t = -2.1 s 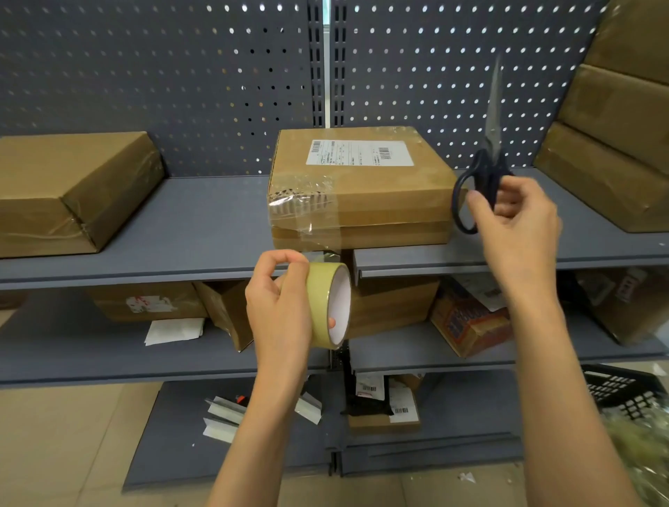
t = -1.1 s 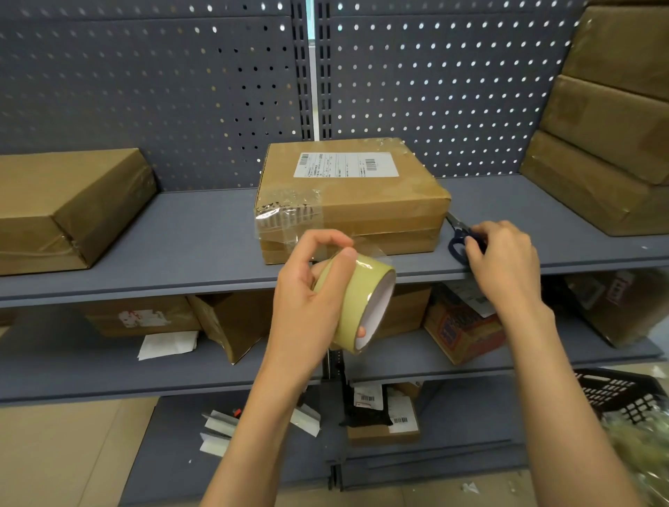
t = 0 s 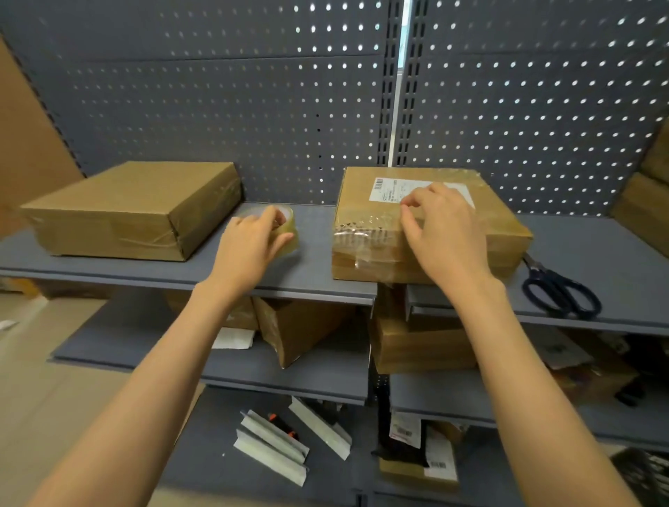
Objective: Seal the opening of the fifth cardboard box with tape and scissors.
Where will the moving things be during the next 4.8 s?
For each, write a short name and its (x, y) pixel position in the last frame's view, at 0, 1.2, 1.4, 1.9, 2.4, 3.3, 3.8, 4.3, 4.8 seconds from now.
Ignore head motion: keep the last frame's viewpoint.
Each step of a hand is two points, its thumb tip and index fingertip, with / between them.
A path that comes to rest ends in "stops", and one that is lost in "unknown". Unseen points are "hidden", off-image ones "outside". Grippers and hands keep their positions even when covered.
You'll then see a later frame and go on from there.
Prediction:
roll of clear yellowish tape: (277, 230) (267, 239) stops
left hand: (289, 232)/(276, 227) (355, 225)/(359, 206) (348, 227)/(355, 204) (365, 219)/(376, 204) (370, 253)/(372, 211) (353, 240)/(358, 218) (338, 240)/(359, 211) (348, 234)/(360, 211) (381, 232)/(378, 221)
right hand: (407, 199)/(404, 197) (373, 222)/(368, 204) (376, 219)/(372, 204) (370, 217)/(362, 216) (372, 258)/(375, 211) (366, 234)/(368, 217) (372, 230)/(369, 210) (372, 230)/(369, 206) (386, 232)/(388, 209)

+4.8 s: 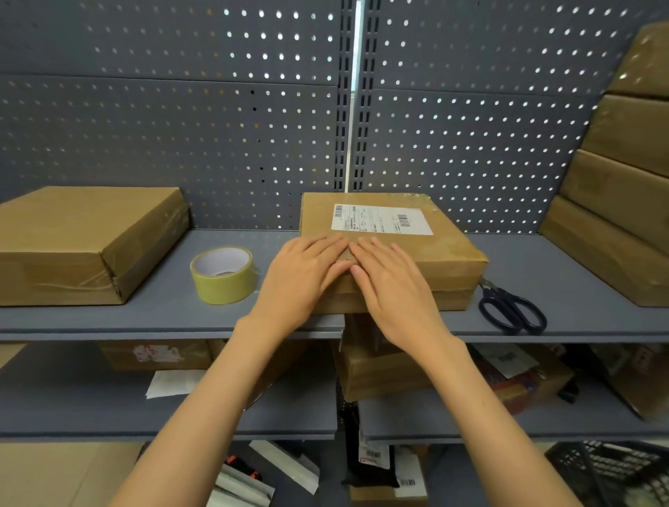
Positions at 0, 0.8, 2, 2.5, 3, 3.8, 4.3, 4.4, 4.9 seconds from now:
labeled cardboard box with scuffed corner: (389, 249) (382, 250) (509, 35) outside outside outside outside outside outside
left hand: (346, 262)/(341, 250) (334, 247)/(301, 212) outside outside outside outside outside outside outside
right hand: (352, 264)/(351, 238) (465, 234)/(483, 214) outside/(604, 16) outside outside outside outside outside outside

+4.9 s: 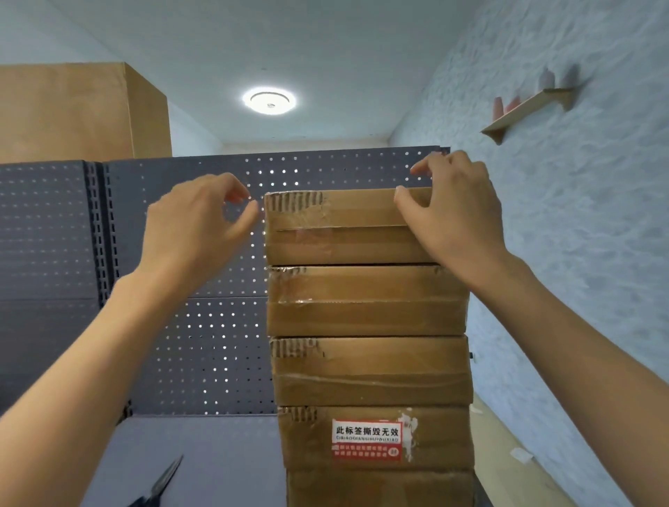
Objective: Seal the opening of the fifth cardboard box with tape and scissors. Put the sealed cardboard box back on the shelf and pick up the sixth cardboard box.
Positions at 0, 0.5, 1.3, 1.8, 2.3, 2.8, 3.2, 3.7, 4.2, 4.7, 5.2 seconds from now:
left hand: (256, 195)/(245, 190) (41, 286)/(36, 286) outside outside outside outside outside outside outside outside outside
right hand: (399, 180)/(413, 160) (165, 261)/(187, 247) outside outside outside outside outside outside outside outside (16, 361)/(50, 370)

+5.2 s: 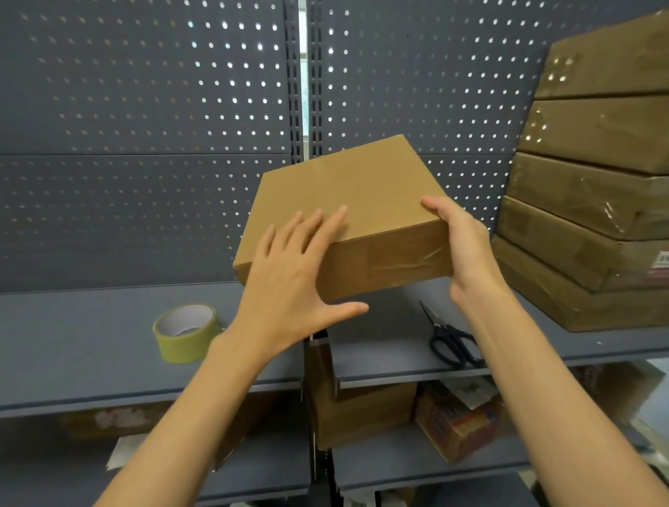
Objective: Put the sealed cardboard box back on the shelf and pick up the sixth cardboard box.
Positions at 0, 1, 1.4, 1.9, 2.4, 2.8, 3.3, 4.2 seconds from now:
labeled cardboard box with black marks: (347, 220) (316, 207) (331, 225) (328, 257) (338, 293) (337, 296) stops
left hand: (370, 306)/(342, 205) (274, 237)/(287, 242) (269, 238)/(267, 242) (250, 265)/(253, 273) (262, 301)/(254, 305) (268, 298)/(260, 306) (270, 298)/(258, 305) (191, 332)/(177, 317)
right hand: (421, 198)/(413, 212) (385, 237)/(363, 242) (417, 232)/(388, 239) (410, 248)/(392, 247) (401, 286)/(403, 278) (400, 286)/(399, 278) (401, 285)/(401, 279) (282, 288)/(285, 277)

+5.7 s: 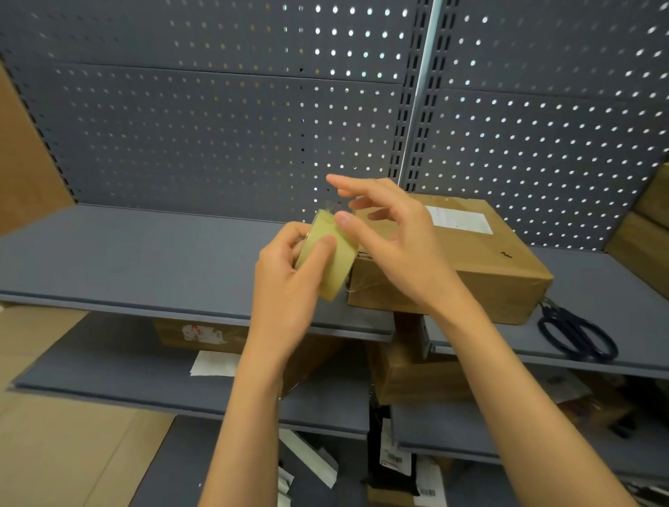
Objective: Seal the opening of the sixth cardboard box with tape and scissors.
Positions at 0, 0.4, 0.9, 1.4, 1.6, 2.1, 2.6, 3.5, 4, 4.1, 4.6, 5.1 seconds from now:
roll of clear yellowish tape: (328, 254) (339, 263) (344, 267) (345, 269) (345, 270) (356, 266) (343, 265) (366, 289) (377, 332) (379, 331) (365, 328) (384, 317)
left hand: (332, 232)/(334, 244) (340, 243)/(348, 254) (349, 248)/(357, 259) (351, 251)/(357, 260) (352, 253)/(360, 263) (376, 257)/(374, 248) (359, 239)/(364, 243) (377, 263)/(388, 270) (388, 291)/(401, 311) (388, 291)/(397, 310) (374, 286)/(384, 303) (390, 277)/(400, 286)
right hand: (339, 214)/(326, 179) (345, 220)/(336, 206) (353, 225)/(344, 216) (352, 231)/(344, 225) (348, 230)/(347, 228) (361, 221)/(352, 225) (369, 210)/(364, 215) (382, 196)/(384, 207) (394, 225)/(395, 234) (392, 222)/(393, 231) (369, 212)/(371, 221) (366, 218)/(368, 222)

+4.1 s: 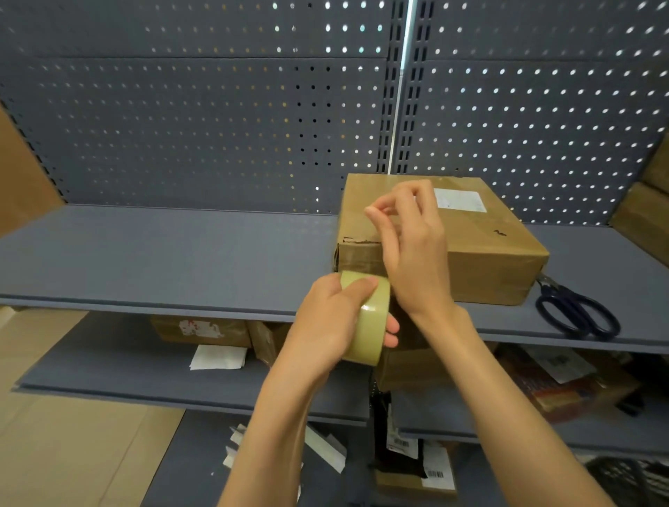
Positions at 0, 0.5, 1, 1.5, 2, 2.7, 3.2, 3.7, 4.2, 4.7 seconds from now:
roll of clear yellowish tape: (364, 318) (350, 315) (371, 303) (362, 299) (362, 296) (364, 314) (360, 339) stops
left hand: (372, 276)/(382, 295) (358, 271)/(369, 289) (374, 261)/(387, 271) (367, 257)/(379, 270) (367, 254)/(379, 265) (371, 274)/(380, 286) (369, 287)/(340, 281) (360, 285)/(341, 281) (353, 284)/(340, 281) (354, 284)/(347, 288)
right hand: (372, 203)/(375, 212) (351, 194)/(353, 203) (351, 201)/(352, 206) (344, 213)/(347, 217) (355, 188)/(349, 208) (343, 236)/(333, 217) (347, 234)/(337, 214) stops

